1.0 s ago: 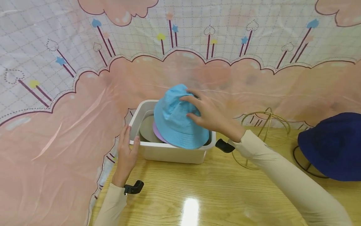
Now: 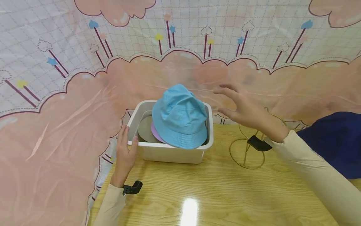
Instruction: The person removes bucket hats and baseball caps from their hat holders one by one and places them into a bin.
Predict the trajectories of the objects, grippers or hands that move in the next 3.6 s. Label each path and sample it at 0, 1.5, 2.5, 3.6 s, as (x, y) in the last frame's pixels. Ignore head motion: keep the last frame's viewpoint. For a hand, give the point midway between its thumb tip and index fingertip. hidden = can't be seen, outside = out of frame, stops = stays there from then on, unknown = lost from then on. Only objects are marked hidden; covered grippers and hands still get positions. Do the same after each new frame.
right hand: (212, 101) (261, 100) (283, 105) (308, 107)

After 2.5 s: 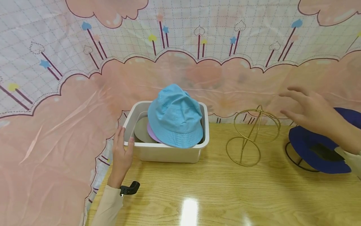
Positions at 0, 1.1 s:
right hand: (276, 103) (300, 104)

